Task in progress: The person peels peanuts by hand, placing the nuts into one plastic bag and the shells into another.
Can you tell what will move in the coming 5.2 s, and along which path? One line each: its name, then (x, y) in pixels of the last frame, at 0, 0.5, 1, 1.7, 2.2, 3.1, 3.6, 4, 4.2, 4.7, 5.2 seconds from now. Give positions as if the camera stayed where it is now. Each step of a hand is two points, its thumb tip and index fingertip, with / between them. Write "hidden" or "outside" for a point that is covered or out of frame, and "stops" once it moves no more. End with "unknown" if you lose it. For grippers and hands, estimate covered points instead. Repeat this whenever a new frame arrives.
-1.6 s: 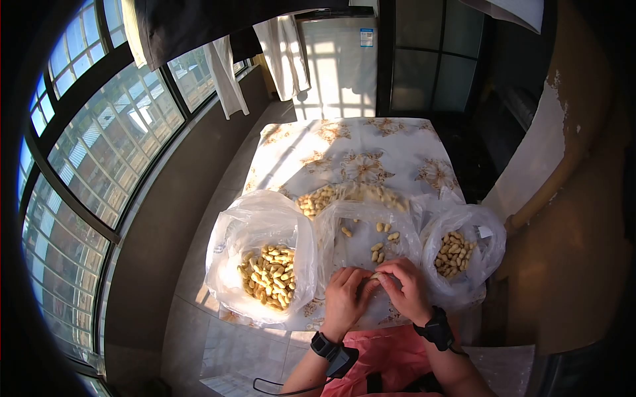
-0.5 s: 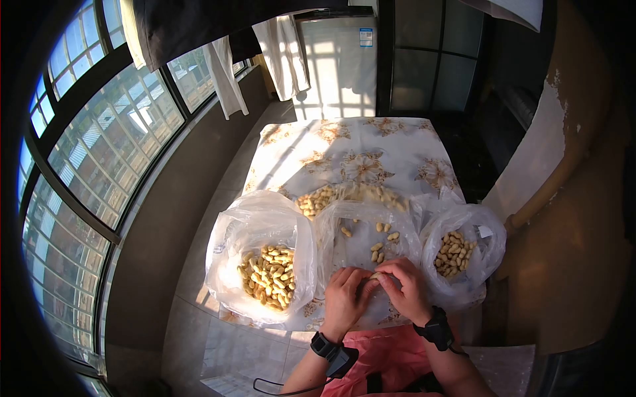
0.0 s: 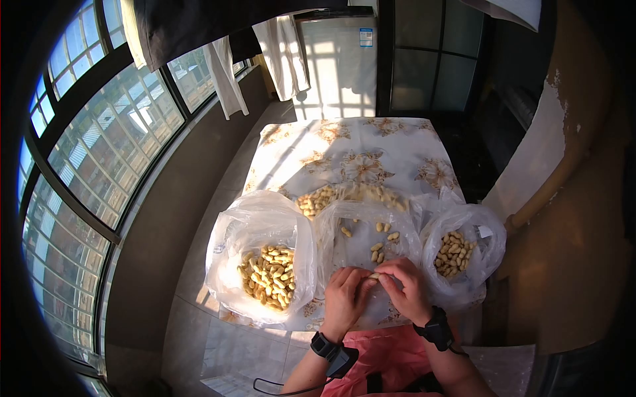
pale peanut in shell: (375, 276) (375, 278) (374, 279) (375, 280) (370, 280) (355, 280) hidden hidden hidden (352, 280) (352, 279)

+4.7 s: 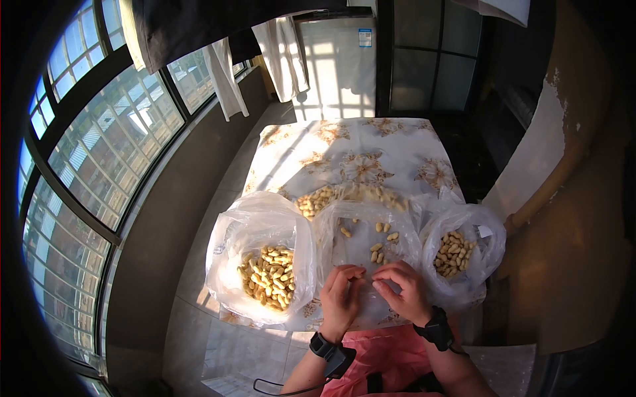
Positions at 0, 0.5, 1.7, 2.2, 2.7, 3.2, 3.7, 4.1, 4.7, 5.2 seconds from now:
left hand: (363, 279)/(361, 269) (365, 281)/(358, 272) (430, 292)/(432, 285) (454, 288)/(465, 280) (453, 261)/(461, 248) (401, 265)/(403, 255) (357, 281)/(362, 267) (357, 287)/(365, 275) (360, 288)/(365, 275) (356, 290)/(362, 271)
right hand: (374, 284)/(377, 279) (375, 283)/(378, 279) (376, 287)/(376, 277) (375, 282)/(377, 274) (374, 283)/(377, 276) (378, 283)/(379, 275) (380, 276)/(382, 269) (380, 275)/(382, 266) (375, 283)/(376, 271) (373, 283)/(373, 268)

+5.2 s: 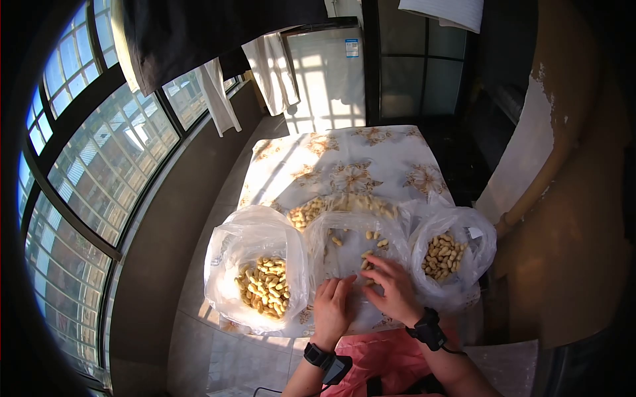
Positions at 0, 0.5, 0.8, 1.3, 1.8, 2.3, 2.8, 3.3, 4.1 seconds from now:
light yellow peanut in shell: (370, 282) (370, 283) (372, 284) (365, 281) (365, 284) (363, 284) (359, 283) (356, 280) (363, 283)
left hand: (349, 296)/(353, 277) (356, 291)/(356, 283) (350, 287)/(353, 280) (366, 284)/(360, 278) (369, 288)/(359, 281) (367, 289)/(360, 282) (357, 288)/(357, 278) (350, 289)/(352, 271) (366, 289)/(364, 273)

